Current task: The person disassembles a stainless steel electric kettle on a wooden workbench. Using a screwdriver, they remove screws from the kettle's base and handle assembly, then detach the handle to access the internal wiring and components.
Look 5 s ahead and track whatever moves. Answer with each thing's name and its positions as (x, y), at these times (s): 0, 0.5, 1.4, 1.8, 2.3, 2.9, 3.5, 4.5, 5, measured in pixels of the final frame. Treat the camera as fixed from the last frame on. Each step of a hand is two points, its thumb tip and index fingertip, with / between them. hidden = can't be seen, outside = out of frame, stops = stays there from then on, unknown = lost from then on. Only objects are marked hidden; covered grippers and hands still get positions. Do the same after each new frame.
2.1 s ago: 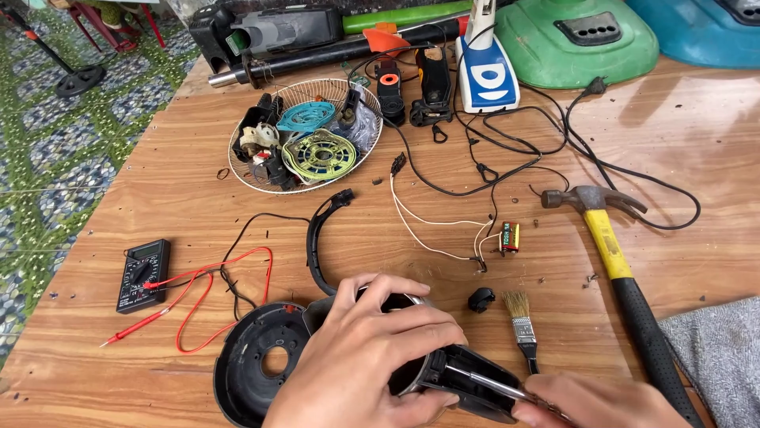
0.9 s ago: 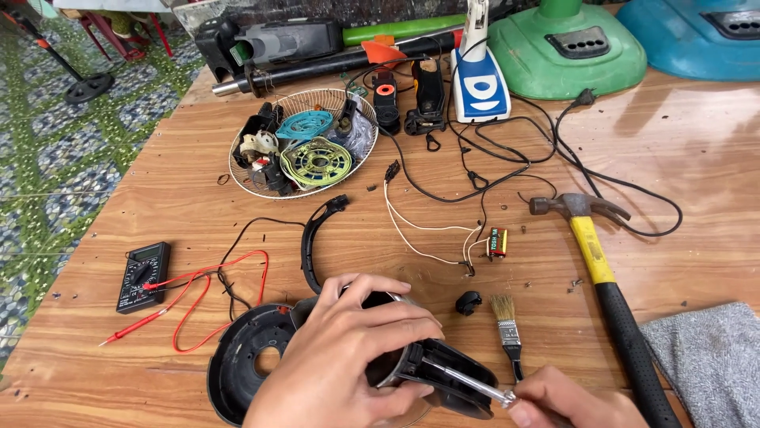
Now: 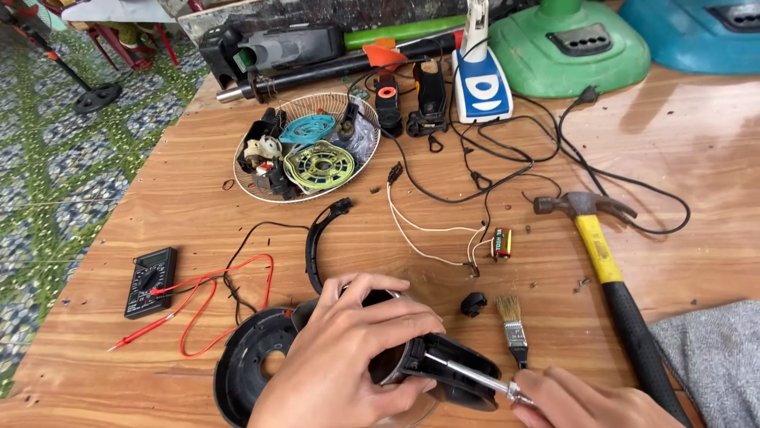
stainless steel kettle with black handle: (386, 351) (392, 357) (383, 356) (382, 358) (384, 357) (390, 351) (408, 360) (388, 370) (360, 354)
clear-handled screwdriver: (508, 389) (484, 407) (505, 393) (506, 388) (503, 394) (501, 389) outside outside (716, 366)
left hand: (429, 384)/(442, 335) (444, 413)/(449, 362) (435, 394)/(438, 343) (428, 395)/(438, 346) (437, 397)/(440, 341) (433, 388)/(446, 340) (445, 389)/(452, 320) (426, 390)/(422, 321) unknown
right hand: (524, 405)/(517, 381) (539, 391)/(562, 402) (506, 401)/(531, 383) (516, 404)/(531, 401) (508, 391)/(548, 416) (506, 403)/(544, 405) outside outside (703, 375)/(718, 350)

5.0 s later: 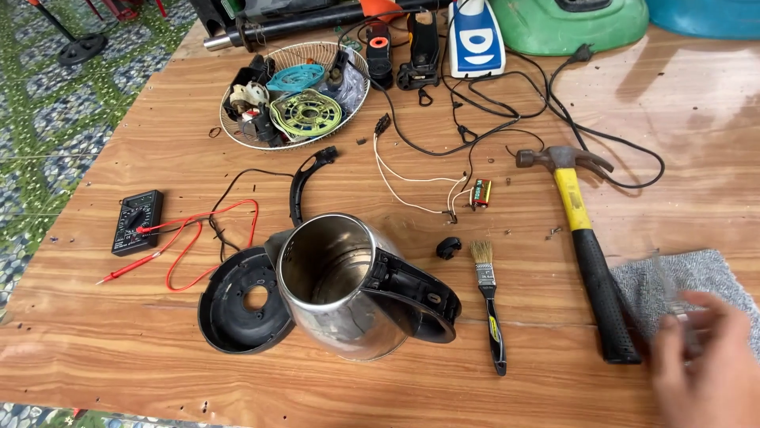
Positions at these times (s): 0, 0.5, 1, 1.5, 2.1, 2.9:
stainless steel kettle with black handle: (350, 291) (350, 291) (359, 283) (363, 308) (367, 338) (363, 344)
clear-handled screwdriver: (674, 311) (654, 301) (660, 300) hidden hidden (623, 333)
small metal screw: (550, 235) (550, 235) (550, 235) (550, 235) (545, 231) (460, 396)
right hand: (662, 320)/(678, 298) (650, 319)/(671, 292) (666, 320)/(698, 296) (566, 240)/(560, 223) (558, 231)/(559, 227) (474, 391)/(477, 388)

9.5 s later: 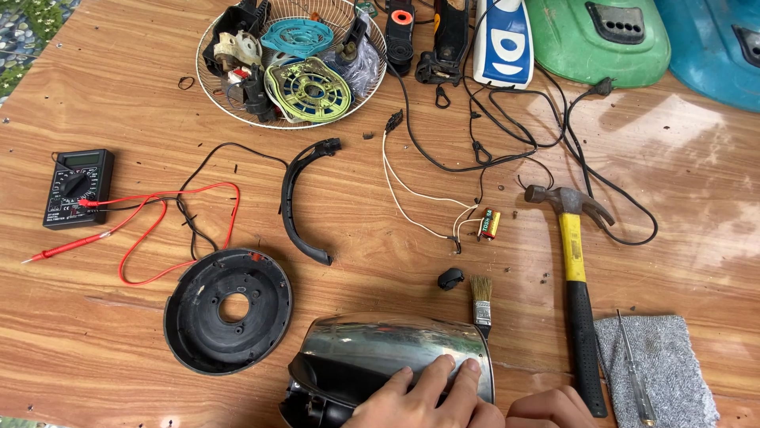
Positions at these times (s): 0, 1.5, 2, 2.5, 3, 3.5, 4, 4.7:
stainless steel kettle with black handle: (389, 371) (390, 372) (392, 368) (423, 372) (420, 374) (416, 379) (411, 382) (408, 386)
clear-handled screwdriver: (635, 378) (635, 378) (635, 378) (658, 379) (656, 376) outside outside outside

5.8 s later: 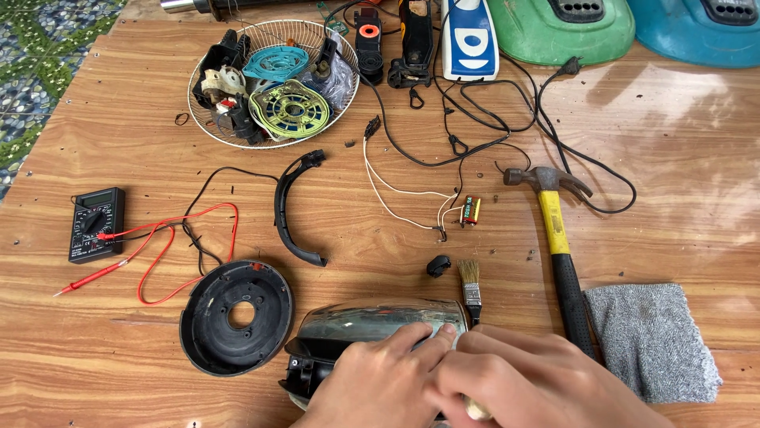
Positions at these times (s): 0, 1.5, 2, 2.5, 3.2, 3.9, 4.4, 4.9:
clear-handled screwdriver: (475, 408) (521, 422) (527, 416) (506, 425) (488, 386) (522, 382) (552, 379) (519, 371)
left hand: (440, 381)/(450, 350) (456, 407)/(448, 365) (452, 416)/(444, 361) (448, 397)/(449, 363) (461, 402)/(455, 358) (450, 374)/(452, 362) (459, 398)/(452, 361) (450, 373)/(452, 360)
right hand: (440, 389)/(456, 388) (481, 426)/(486, 417) (466, 398)/(500, 406) outside/(485, 422) (495, 401)/(498, 391) (464, 420)/(479, 412) (552, 401)/(524, 386) (531, 388)/(500, 387)

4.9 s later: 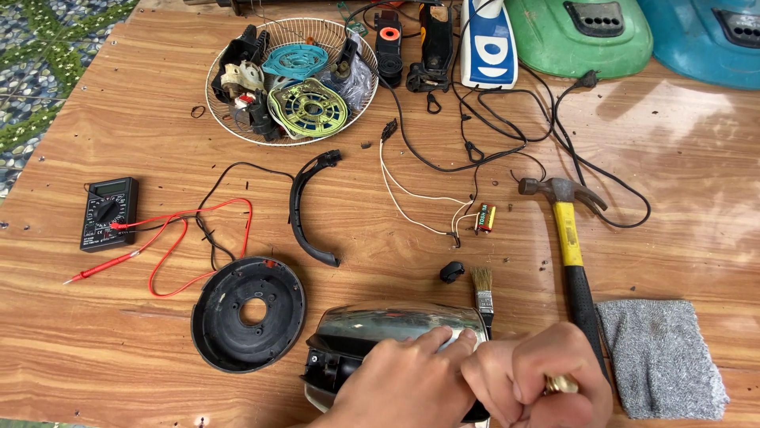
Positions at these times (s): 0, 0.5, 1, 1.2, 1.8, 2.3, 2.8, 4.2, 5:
clear-handled screwdriver: (552, 385) (559, 407) (531, 414) (532, 412) (532, 407) hidden hidden hidden hidden
left hand: (462, 381)/(464, 367) (465, 383)/(472, 363) (462, 378)/(464, 364) (458, 397)/(466, 356) (461, 382)/(467, 370) (463, 381)/(468, 373) (465, 379)/(469, 373) (458, 378)/(467, 370) (445, 416)/(467, 371)
right hand: (569, 404)/(527, 400) outside/(542, 424) outside/(490, 391) (490, 412)/(494, 384) (548, 427)/(562, 404) (526, 422)/(518, 407) outside/(538, 426) (522, 407)/(484, 392) (505, 405)/(497, 399)

